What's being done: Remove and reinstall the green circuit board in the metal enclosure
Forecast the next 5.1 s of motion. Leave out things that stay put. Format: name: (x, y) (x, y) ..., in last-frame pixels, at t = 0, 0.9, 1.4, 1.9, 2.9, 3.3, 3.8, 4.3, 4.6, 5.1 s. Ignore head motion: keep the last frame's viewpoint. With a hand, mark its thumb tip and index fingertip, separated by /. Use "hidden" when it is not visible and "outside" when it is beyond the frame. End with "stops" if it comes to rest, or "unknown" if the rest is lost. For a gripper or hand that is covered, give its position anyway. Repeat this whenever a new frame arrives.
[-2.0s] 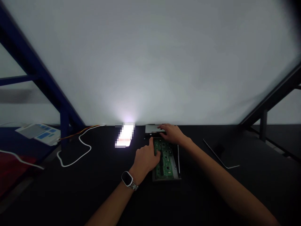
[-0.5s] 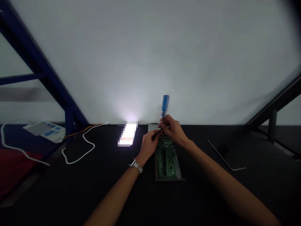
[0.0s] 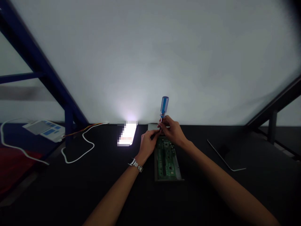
left hand: (160, 133)/(162, 131) (160, 134)/(161, 134) (158, 145)/(155, 136) (157, 147)/(157, 137) (160, 133)/(163, 131) (161, 133)/(162, 132) (162, 132)/(159, 136) (160, 134)/(163, 133) (160, 134)/(160, 134) (161, 133)/(162, 132)
right hand: (161, 125)/(160, 123) (161, 119)/(165, 119) (161, 118)/(164, 120) (161, 119)/(163, 120) (161, 121)/(162, 119) (160, 123)/(162, 123) (160, 123)/(161, 125) stops

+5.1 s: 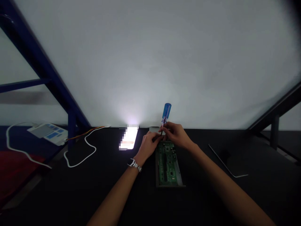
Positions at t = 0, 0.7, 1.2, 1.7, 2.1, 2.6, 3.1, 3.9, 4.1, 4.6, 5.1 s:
blue-handled screwdriver: (164, 122) (165, 121) (162, 122) (164, 121) (164, 122) (164, 122) (162, 122) (164, 121) (164, 121) (164, 121) (181, 122)
left hand: (162, 137)/(163, 136) (163, 137)/(164, 137) (162, 137)/(163, 136) (163, 137)/(161, 138) (161, 138)/(164, 136) (162, 138)/(163, 135) (162, 138)/(162, 137) (161, 138)/(163, 136) (162, 138)/(162, 137) (161, 138)/(162, 137) (156, 143)/(158, 142)
right hand: (161, 129)/(161, 129) (161, 128)/(162, 129) (161, 129)/(159, 131) (161, 128)/(163, 130) (162, 130)/(159, 130) (161, 127)/(160, 129) (161, 128)/(162, 130) (163, 128)/(159, 127) (161, 128)/(162, 129) (161, 130)/(161, 131) (172, 129)/(170, 131)

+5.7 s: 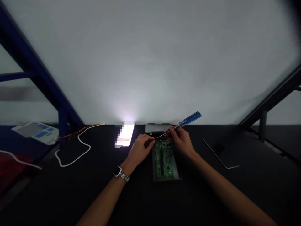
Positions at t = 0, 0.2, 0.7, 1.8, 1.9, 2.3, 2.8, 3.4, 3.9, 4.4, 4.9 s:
blue-handled screwdriver: (180, 125) (183, 127) (184, 130) (181, 134) (182, 134) (181, 134) (181, 134) (179, 134) (182, 133) (189, 127) (173, 117)
left hand: (154, 141)/(156, 140) (155, 141)/(156, 140) (156, 145)/(158, 142) (152, 140)/(153, 139) (151, 139)/(152, 139) (150, 138)/(150, 139) (148, 138)/(149, 137) (148, 141)/(150, 139) (147, 138)/(150, 138) (164, 137)/(167, 136) (159, 138)/(163, 136)
right hand: (170, 130)/(168, 130) (173, 131)/(171, 132) (176, 132)/(173, 133) (175, 134)/(173, 136) (175, 134)/(173, 136) (175, 135)/(173, 137) (175, 135)/(172, 137) (174, 136)/(171, 138) (176, 133)/(174, 136) (182, 130)/(182, 130) (167, 124)/(166, 123)

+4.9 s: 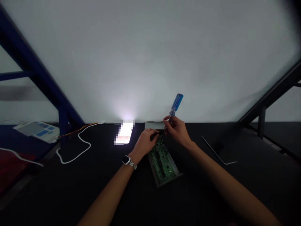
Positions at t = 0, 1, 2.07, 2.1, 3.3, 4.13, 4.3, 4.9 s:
blue-handled screwdriver: (172, 114) (165, 117) stops
left hand: (158, 136)/(161, 133) (160, 135)/(161, 134) (161, 132)/(164, 130) stops

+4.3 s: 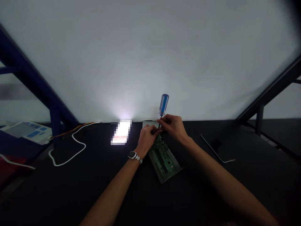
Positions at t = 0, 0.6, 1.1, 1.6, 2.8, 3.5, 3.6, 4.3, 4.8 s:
blue-handled screwdriver: (161, 114) (162, 114) (162, 115) (162, 114) (159, 114) (160, 113) (160, 113) (162, 113) (170, 110)
left hand: (161, 130)/(159, 132) (161, 130)/(160, 130) (160, 131)/(162, 131) (161, 131)/(160, 131) (160, 132)/(159, 131) (160, 131)/(159, 130) (160, 132)/(160, 129) (159, 132)/(161, 129) (154, 133)/(156, 130)

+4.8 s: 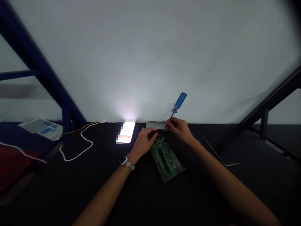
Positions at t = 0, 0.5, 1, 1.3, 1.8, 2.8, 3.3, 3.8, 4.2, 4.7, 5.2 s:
blue-handled screwdriver: (173, 112) (184, 128) (183, 130) (184, 131) (184, 132) (180, 135) (182, 134) (185, 131) (194, 126) (192, 126) (187, 125)
metal enclosure with green circuit board: (166, 158) (166, 158) (166, 158) (166, 158) (166, 158) (166, 158) (166, 158) (168, 159) (160, 161) (164, 159) (166, 160)
left hand: (157, 134)/(159, 131) (157, 144)/(157, 141) (157, 142)/(158, 143) (157, 139)/(158, 139) (156, 138)/(156, 139) (149, 136)/(152, 135) (148, 135)/(151, 134) (166, 162)/(165, 156) (168, 154)/(170, 149) (165, 146)/(167, 144) (158, 137)/(163, 138)
right hand: (166, 123)/(166, 125) (176, 131)/(176, 131) (175, 131)/(176, 132) (174, 132)/(174, 133) (174, 132)/(174, 134) (172, 134)/(172, 137) (173, 133)/(174, 136) (177, 130)/(177, 133) (184, 127)/(184, 127) (181, 129)/(181, 128) (176, 130)/(176, 128)

